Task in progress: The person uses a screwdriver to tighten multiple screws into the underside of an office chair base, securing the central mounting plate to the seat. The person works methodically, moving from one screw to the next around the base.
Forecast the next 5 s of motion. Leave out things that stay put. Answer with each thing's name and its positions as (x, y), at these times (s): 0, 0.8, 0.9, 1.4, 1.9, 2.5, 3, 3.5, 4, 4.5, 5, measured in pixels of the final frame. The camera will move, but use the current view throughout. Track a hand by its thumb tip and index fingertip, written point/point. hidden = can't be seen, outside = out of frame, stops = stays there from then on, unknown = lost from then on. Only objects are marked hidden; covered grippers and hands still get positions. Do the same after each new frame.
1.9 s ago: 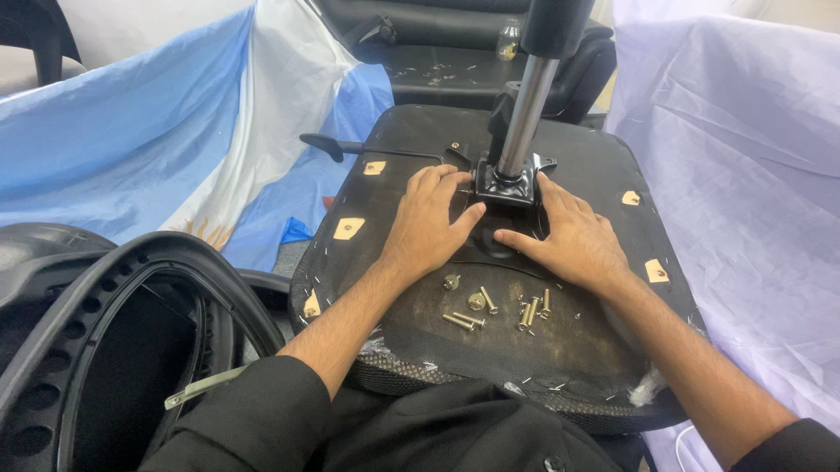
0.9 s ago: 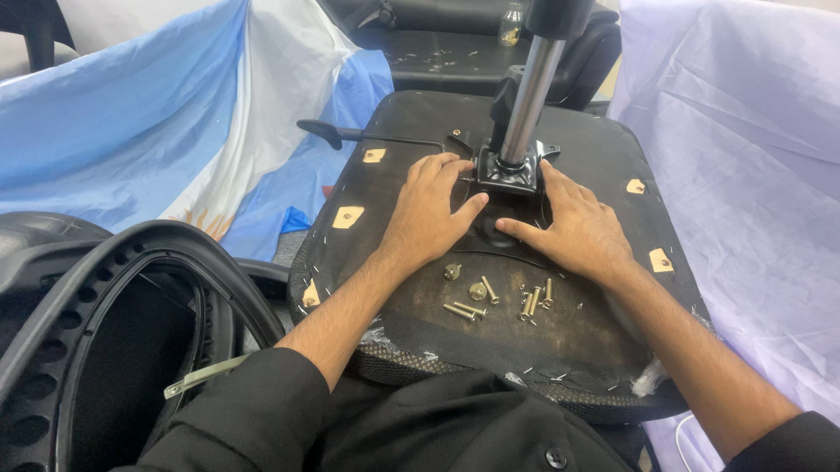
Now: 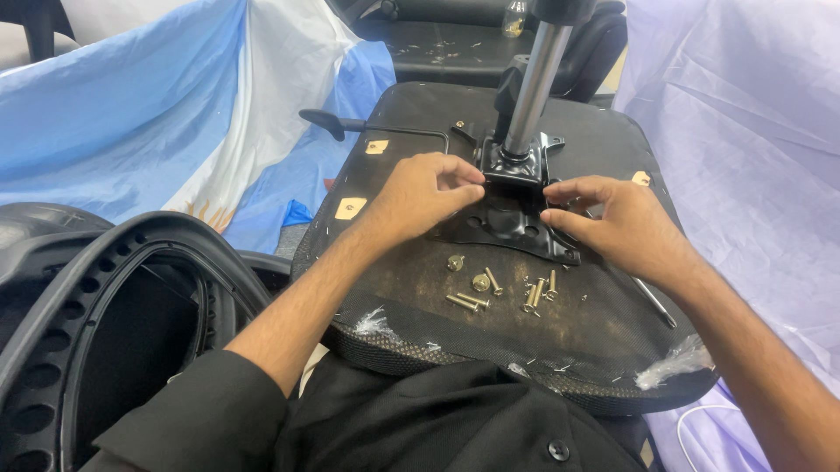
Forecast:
short brass screw with washer: (455, 262) (470, 258) (472, 258) (481, 255) (480, 252) (478, 254) (479, 250) (497, 232) (576, 215) (575, 236) (574, 240)
short brass screw with washer: (480, 282) (485, 262) (485, 261) (492, 258) (492, 258) (492, 258) (492, 258) (492, 258) (492, 258) hidden hidden
long brass bolt: (462, 303) (462, 303) (462, 303) (462, 303) (462, 303) (432, 339) (472, 300) (491, 319) stops
left hand: (476, 195)/(476, 181) (491, 280)/(499, 255) (491, 276)/(496, 250) (467, 257)/(485, 236) (477, 267)/(478, 241) (459, 262)/(474, 236) (474, 261)/(485, 241) (493, 237)/(490, 228) (571, 219)/(569, 202) (563, 260)/(568, 230) (574, 260)/(579, 231)
right hand: (545, 219)/(553, 197) (517, 271)/(514, 263) (519, 270)/(514, 260) (525, 268)/(520, 259) (531, 267)/(522, 251) (444, 346)/(430, 324) (488, 305)/(492, 294) (517, 261)/(524, 256) (585, 228)/(584, 213) (586, 241)/(588, 230) (581, 250)/(583, 235)

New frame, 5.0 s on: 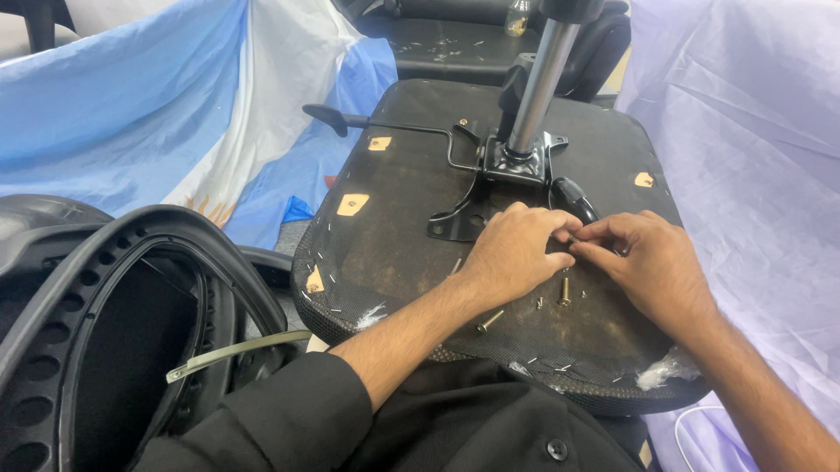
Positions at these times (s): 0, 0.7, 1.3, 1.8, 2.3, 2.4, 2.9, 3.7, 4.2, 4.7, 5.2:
black-handled screwdriver: (577, 203) (592, 225) (644, 181) (678, 147) (668, 146) (665, 146) (663, 149) (658, 149) (658, 148) (669, 154) (667, 152)
left hand: (572, 261)/(578, 231) (574, 256)/(576, 242) (578, 254)/(580, 244) (581, 255)/(576, 245) stops
right hand: (579, 251)/(582, 236) (587, 242)/(596, 214) (657, 182)/(643, 180) (668, 164)/(663, 143) (654, 172)/(646, 147) (651, 172)/(642, 147) (638, 178)/(644, 149) (648, 172)/(625, 155) (639, 179)/(633, 154) (626, 181)/(641, 163) (660, 174)/(638, 163)

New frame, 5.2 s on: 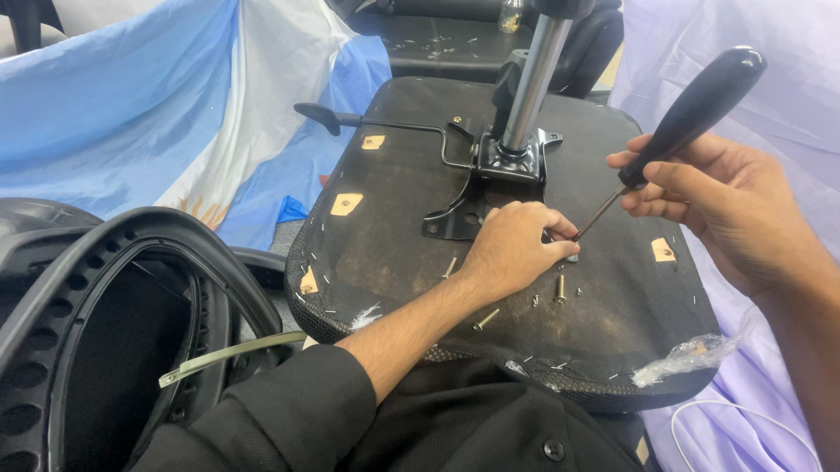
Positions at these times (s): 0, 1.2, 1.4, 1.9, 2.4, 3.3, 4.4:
black-handled screwdriver: (664, 144) (658, 136) (652, 135) (653, 143) (655, 140) (649, 141) (647, 140)
left hand: (576, 248)/(569, 241) (578, 242)/(572, 239) (580, 244)/(572, 239) (592, 243)/(579, 236) (590, 239)/(583, 230) (604, 214)/(598, 208) (606, 207)/(600, 199)
right hand: (658, 167)/(635, 156) (650, 160)/(631, 146) (642, 170)/(629, 150) (625, 177)/(628, 158) (641, 169)/(629, 147) (645, 169)/(625, 140) (643, 166)/(623, 140)

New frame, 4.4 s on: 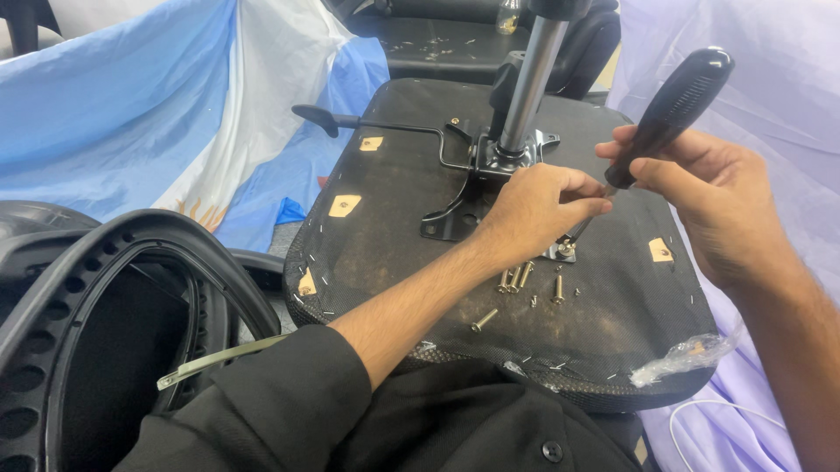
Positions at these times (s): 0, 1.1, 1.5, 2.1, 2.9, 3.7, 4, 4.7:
left hand: (607, 209)/(600, 200) (606, 219)/(600, 204) (608, 219)/(594, 205) (602, 221)/(594, 206) (596, 221)/(595, 215) (610, 219)/(600, 206) (602, 217)/(598, 206) (572, 257)/(562, 242)
right hand: (643, 167)/(623, 142) (638, 173)/(633, 150) (628, 176)/(629, 156) (632, 174)/(633, 151) (650, 178)/(629, 145) (634, 176)/(624, 149) (644, 176)/(629, 148) (640, 172)/(634, 145)

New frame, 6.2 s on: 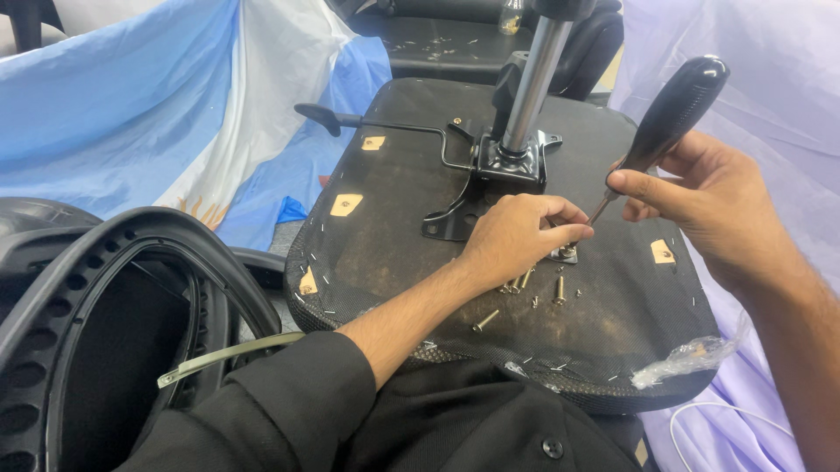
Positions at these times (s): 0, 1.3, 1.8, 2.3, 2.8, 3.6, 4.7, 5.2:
right hand: (622, 183)/(623, 160) (639, 179)/(624, 159) (622, 179)/(618, 159) (630, 178)/(628, 155) (637, 180)/(623, 150) (637, 181)/(623, 154) (625, 183)/(619, 161) (630, 188)/(613, 156)

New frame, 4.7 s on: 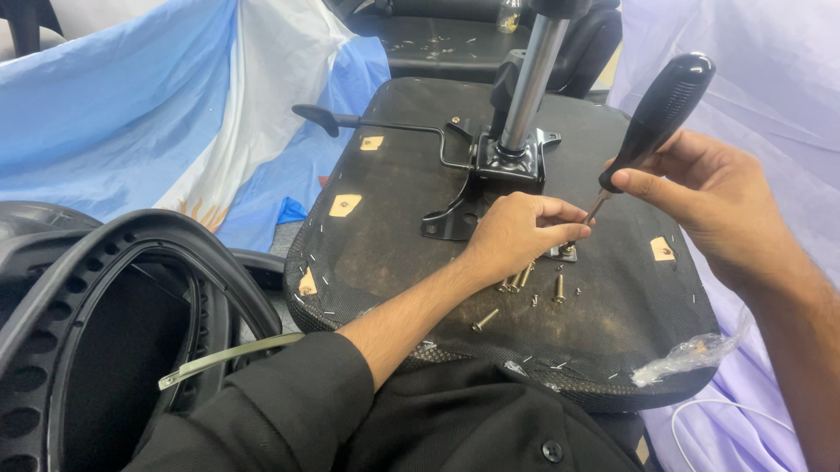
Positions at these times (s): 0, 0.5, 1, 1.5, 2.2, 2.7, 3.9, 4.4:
black-handled screwdriver: (637, 148) (634, 147) (640, 151) (642, 150) (645, 153) (650, 151) (675, 174) (605, 202)
short brass screw with washer: hidden hidden hidden hidden hidden hidden (504, 255) (501, 217)
left hand: (588, 236)/(583, 224) (588, 234)/(579, 223) (593, 236)/(578, 222) (591, 236)/(581, 224) (593, 236)/(583, 226) (592, 235)/(584, 226) (498, 258)/(505, 237) (496, 224)/(498, 214)
right hand: (625, 180)/(619, 158) (630, 185)/(613, 153) (612, 193)/(616, 164) (629, 186)/(617, 158) (632, 186)/(617, 160) (621, 181)/(622, 161) (646, 174)/(647, 162) (574, 223)/(574, 218)

